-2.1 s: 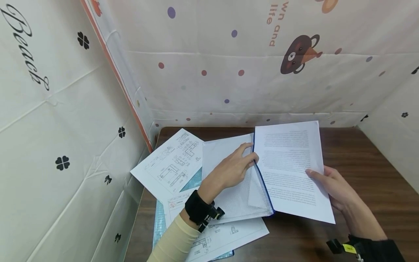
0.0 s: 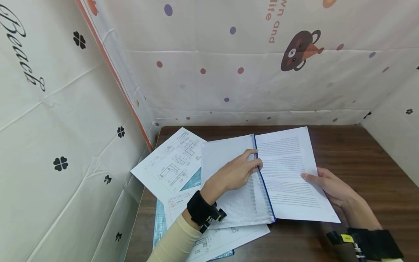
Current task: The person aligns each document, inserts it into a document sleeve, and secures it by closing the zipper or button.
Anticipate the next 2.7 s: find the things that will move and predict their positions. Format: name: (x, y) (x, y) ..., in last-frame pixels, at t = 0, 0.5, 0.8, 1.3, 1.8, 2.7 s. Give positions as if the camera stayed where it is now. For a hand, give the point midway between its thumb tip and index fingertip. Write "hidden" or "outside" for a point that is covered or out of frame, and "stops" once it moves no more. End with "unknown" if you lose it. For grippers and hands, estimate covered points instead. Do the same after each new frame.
printed text document: (288, 176) (283, 179) (276, 177) (271, 175) (265, 176) (254, 176)
right hand: (303, 175) (298, 176) (293, 173) (288, 172) (283, 171) (273, 168)

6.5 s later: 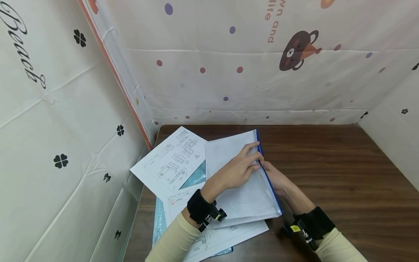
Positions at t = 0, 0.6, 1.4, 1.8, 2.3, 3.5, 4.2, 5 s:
printed text document: hidden (241, 177) (240, 173) (239, 173) (235, 172) (260, 153) hidden hidden
white mesh sleeve with blue zipper: (238, 178) (239, 176) (238, 173) (238, 173) (235, 172) (260, 153) (270, 143) (274, 140)
left hand: (264, 165) (261, 161) (256, 155) (256, 155) (255, 156) (274, 166) (264, 149) (264, 146)

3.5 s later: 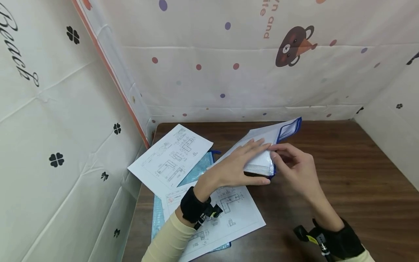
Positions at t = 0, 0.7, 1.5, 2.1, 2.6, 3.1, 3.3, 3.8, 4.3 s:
white mesh sleeve with blue zipper: (257, 149) (266, 139) (271, 136) (270, 134) (270, 134) (269, 136) (276, 139) (281, 142) (281, 142)
left hand: (270, 162) (261, 145) (261, 142) (261, 142) (260, 143) (260, 145) (257, 148) stops
right hand: (274, 152) (264, 155) (256, 153) (260, 148) (266, 144) (266, 145) (263, 148) (266, 148) (270, 147)

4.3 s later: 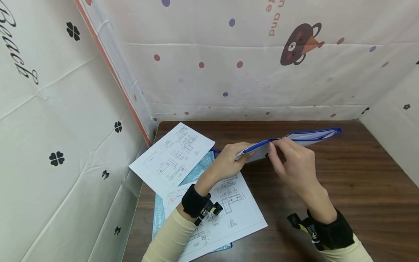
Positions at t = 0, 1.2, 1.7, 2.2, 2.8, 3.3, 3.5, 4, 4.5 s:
printed text document: hidden hidden (301, 151) (281, 153) (276, 163) hidden hidden hidden hidden
right hand: (273, 148) (293, 143) (299, 141) (306, 141) (317, 140) (322, 140) (325, 140) (333, 140) (342, 143)

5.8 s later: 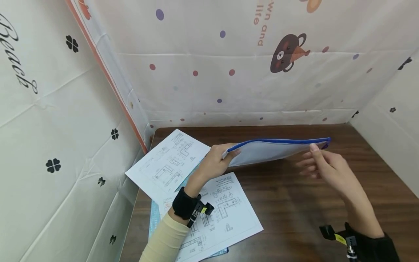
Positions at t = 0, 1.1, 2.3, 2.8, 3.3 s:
white mesh sleeve with blue zipper: (272, 151) (299, 154) (295, 153) (291, 159) (289, 159)
left hand: (244, 150) (261, 159) (268, 159) stops
right hand: (312, 154) (310, 160) (328, 146) (317, 154) (304, 151)

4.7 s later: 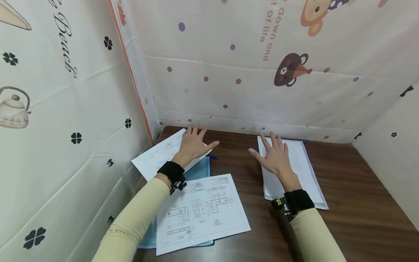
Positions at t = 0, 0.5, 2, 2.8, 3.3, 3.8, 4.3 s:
light blue zipper sleeve: (180, 199) (180, 199) (180, 199) (180, 199) (184, 200) (219, 178) (229, 159)
technical drawing sheet: (200, 210) (200, 210) (200, 210) (200, 210) (209, 213) (234, 195) (243, 189)
left hand: (214, 135) (208, 140) (199, 154) (198, 154) (199, 153) (199, 151) (208, 146)
right hand: (260, 143) (258, 145) (256, 153) (209, 161) (216, 159) (248, 142) (267, 131)

